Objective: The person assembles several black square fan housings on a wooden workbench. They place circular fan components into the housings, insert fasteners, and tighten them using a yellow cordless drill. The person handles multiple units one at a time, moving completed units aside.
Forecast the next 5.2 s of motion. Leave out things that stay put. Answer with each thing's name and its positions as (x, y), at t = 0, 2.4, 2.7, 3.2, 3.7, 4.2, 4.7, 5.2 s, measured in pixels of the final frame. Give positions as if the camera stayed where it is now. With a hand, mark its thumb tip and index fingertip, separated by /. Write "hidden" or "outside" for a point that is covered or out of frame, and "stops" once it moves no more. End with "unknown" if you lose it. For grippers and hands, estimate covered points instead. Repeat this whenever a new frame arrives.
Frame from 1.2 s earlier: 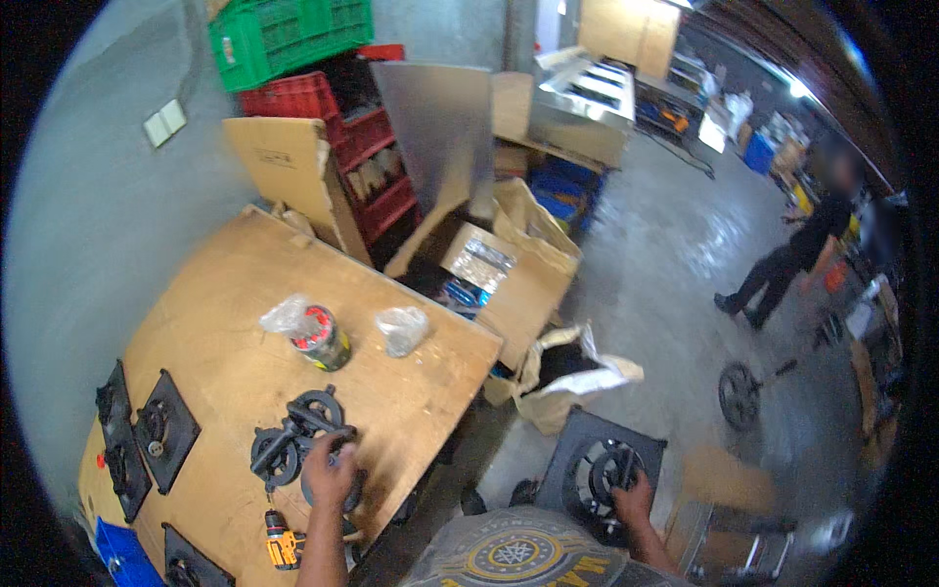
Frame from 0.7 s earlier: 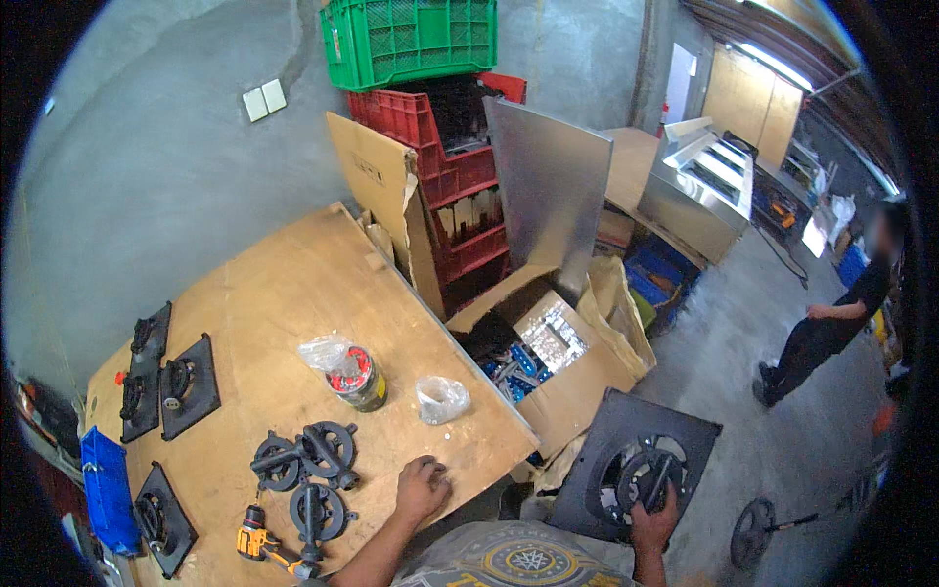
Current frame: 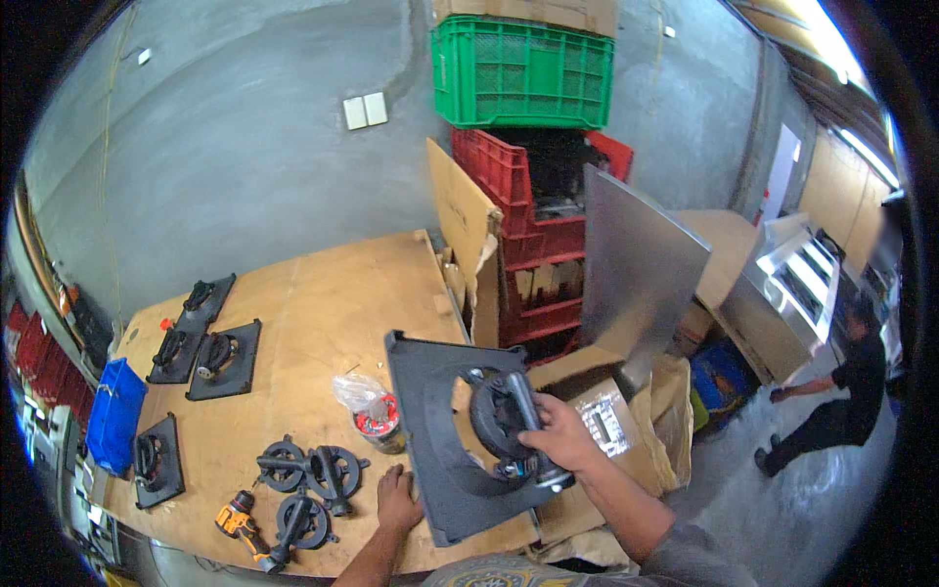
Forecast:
black square burner housing: (477, 433) (419, 325) stops
yellow cordless drill: (244, 527) (244, 527) (244, 527) (244, 527) (244, 527) (238, 512) (263, 517) (263, 529)
left hand: (423, 491)/(413, 474) (396, 552)/(405, 536) outside outside outside (156, 530)/(156, 529) (113, 433)/(113, 430) (145, 411)/(148, 411)
right hand: (518, 439)/(522, 399) (582, 473)/(587, 461) (458, 480)/(464, 464) (322, 505)/(321, 492) (285, 502)/(291, 486) (250, 530)/(254, 505) (277, 500)/(292, 486) (276, 515)/(293, 505)

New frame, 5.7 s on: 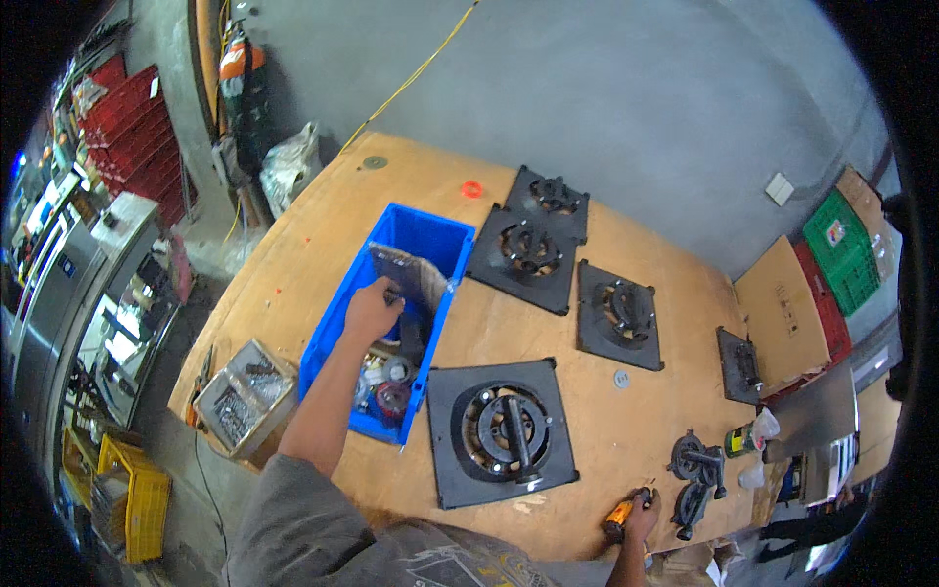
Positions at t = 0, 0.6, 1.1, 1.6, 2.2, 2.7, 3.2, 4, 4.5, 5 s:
small brass fitting: hidden hidden hidden hidden hidden hidden hidden (474, 480) (476, 514) (487, 519)
small dark metal spring: (393, 296) (485, 489) (470, 502) (502, 511) (510, 522) (516, 515) (500, 510) (494, 482) hidden hidden
left hand: (399, 302)/(393, 291) (484, 497)/(485, 480) (471, 520)/(471, 498) (358, 371)/(355, 364) (367, 362)/(367, 357) (360, 350)/(359, 348) (358, 366)/(350, 355) (470, 487)/(479, 473) (475, 520)/(478, 508) (477, 526)/(488, 517)
right hand: (639, 499)/(655, 491) (486, 490)/(487, 472) (474, 507)/(473, 489) (497, 510)/(497, 505) (506, 519)/(513, 518) (512, 518)/(519, 516) (495, 517)/(504, 511) (491, 492)/(491, 480) (489, 502)/(471, 493) (489, 512)/(476, 506)

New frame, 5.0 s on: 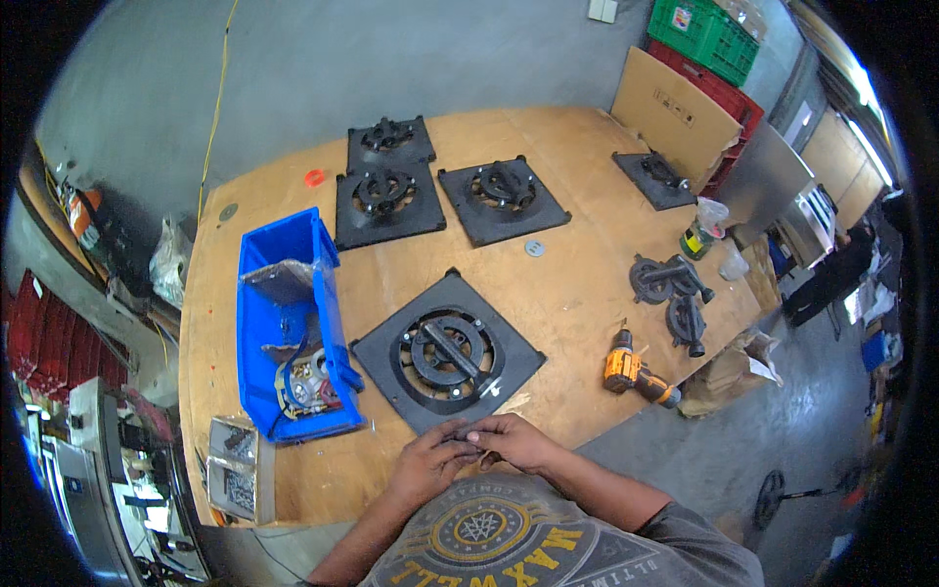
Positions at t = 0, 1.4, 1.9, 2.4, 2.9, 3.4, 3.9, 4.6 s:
black square burner housing: (503, 197) (509, 193) (540, 242) (554, 263) stops
small silver metal disc: (534, 248) (537, 252) (571, 266) (587, 281) (589, 273) hidden hidden hidden
small brass fitting: (472, 445) hidden hidden hidden (564, 335) (567, 298) stops
left hand: (467, 456)/(471, 442) (528, 209)/(508, 196) (553, 241)/(542, 259) (570, 273)/(567, 275) (582, 273)/(570, 273) (574, 273)/(561, 275) stops
right hand: (469, 437)/(457, 438) (525, 271)/(535, 258) (553, 283)/(561, 277) (565, 293)/(569, 298) (564, 340)/(559, 332) (565, 307)/(567, 295) (567, 299)/(571, 294) (570, 297)/(572, 293)

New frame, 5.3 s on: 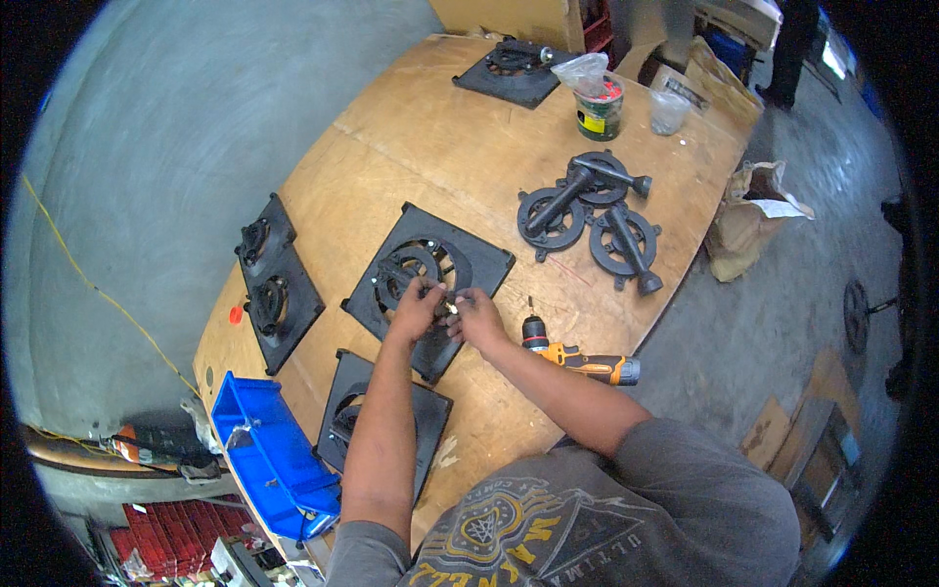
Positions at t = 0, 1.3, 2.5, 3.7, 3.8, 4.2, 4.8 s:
right hand: (454, 298)/(454, 298) (451, 298)/(451, 320) (453, 314)/(461, 306) (451, 315)/(462, 311) (448, 311)/(461, 316) (455, 297)/(455, 324) (455, 297)/(460, 312)

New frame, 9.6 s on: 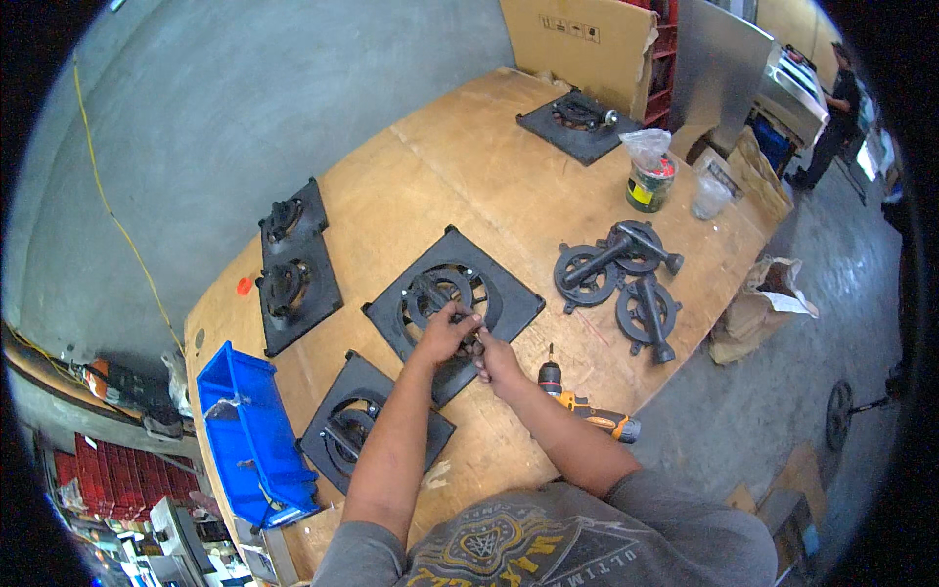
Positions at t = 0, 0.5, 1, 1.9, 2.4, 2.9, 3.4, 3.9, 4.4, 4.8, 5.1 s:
left hand: (476, 317)/(469, 316) (478, 317)/(469, 316) (480, 317)/(473, 317) (478, 318)/(470, 315) (478, 354)/(467, 339) (504, 363)/(479, 337) (497, 364)/(478, 339) (495, 364)/(483, 343) (492, 365)/(481, 347) (477, 320)/(449, 317) (485, 317)/(449, 313)
right hand: (480, 332)/(478, 350) (481, 330)/(475, 350) (481, 331)/(473, 349) (479, 331)/(476, 343) (488, 325)/(486, 331) (499, 342)/(494, 331) (498, 351)/(492, 331) (495, 349)/(491, 330) (489, 347)/(494, 335) (484, 336)/(497, 341) (488, 333)/(498, 342)

